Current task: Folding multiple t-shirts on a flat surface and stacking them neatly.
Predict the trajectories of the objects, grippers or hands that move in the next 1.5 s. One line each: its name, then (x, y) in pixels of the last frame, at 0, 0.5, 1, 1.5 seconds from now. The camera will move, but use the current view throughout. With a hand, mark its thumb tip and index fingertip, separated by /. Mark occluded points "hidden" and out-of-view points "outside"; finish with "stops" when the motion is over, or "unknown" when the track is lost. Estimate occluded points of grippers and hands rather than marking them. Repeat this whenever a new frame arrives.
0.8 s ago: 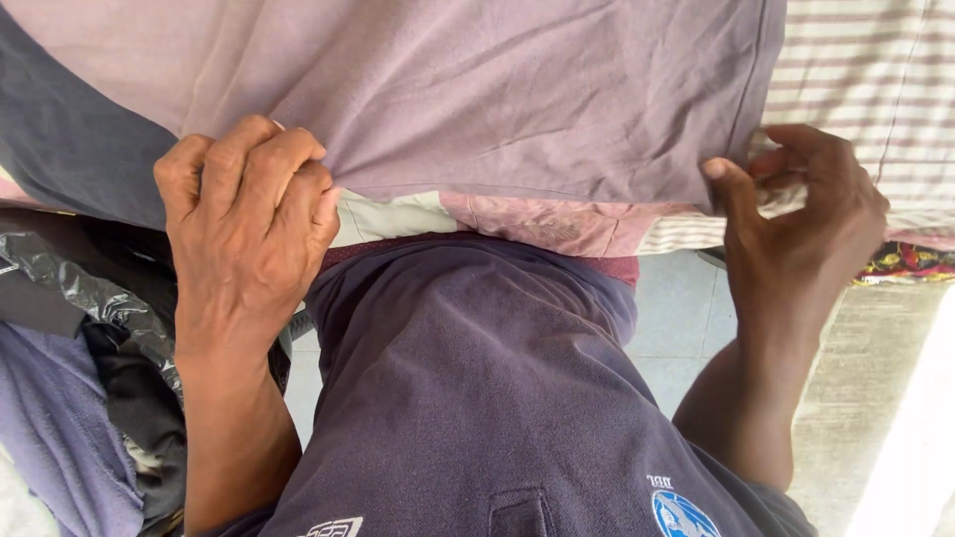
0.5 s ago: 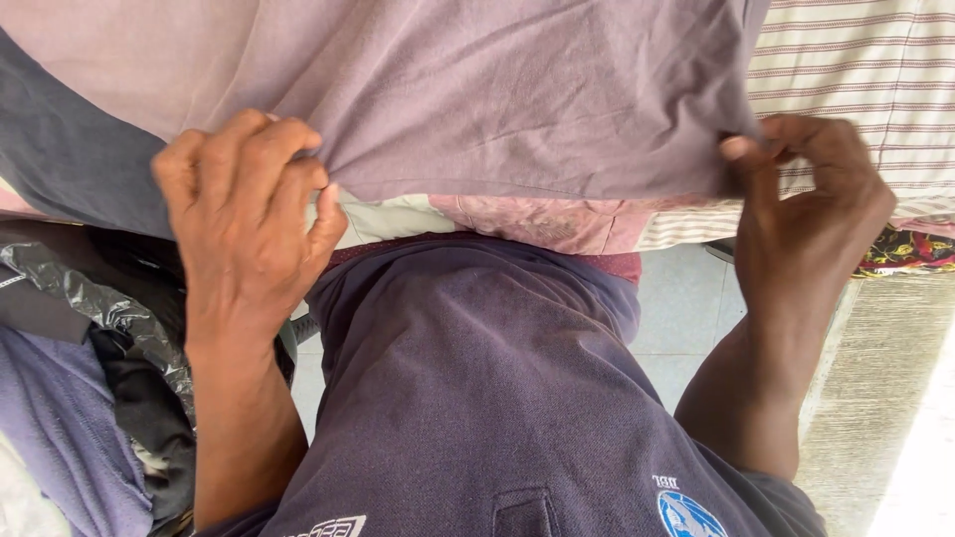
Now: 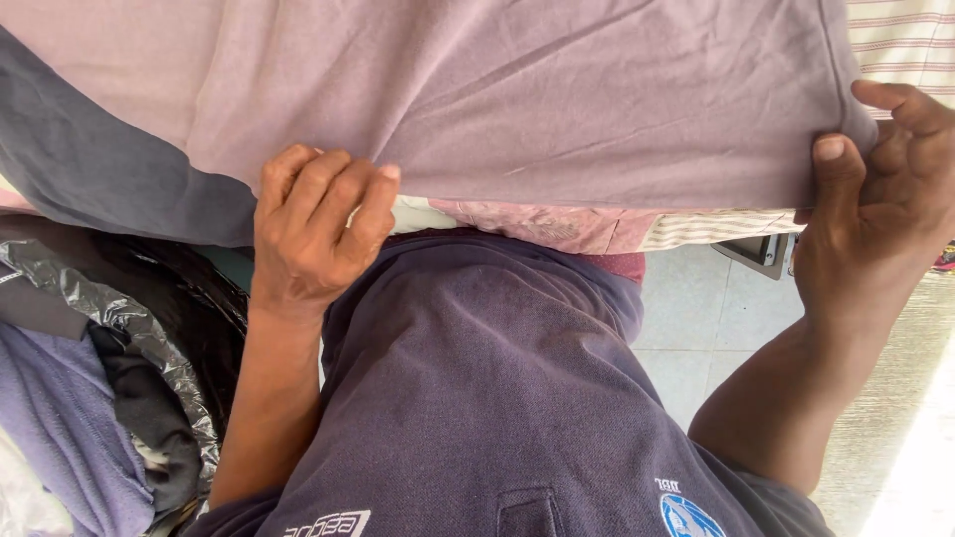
mauve t-shirt with dark gray sleeves: (440, 97) (447, 104) (443, 94) (423, 45)
left hand: (369, 164)/(389, 179) (390, 165)/(399, 170) (617, 222)/(589, 131) (714, 99)/(706, 75)
right hand: (842, 126)/(859, 97) (766, 205)/(851, 99) (735, 169)/(837, 71) (743, 95)/outside

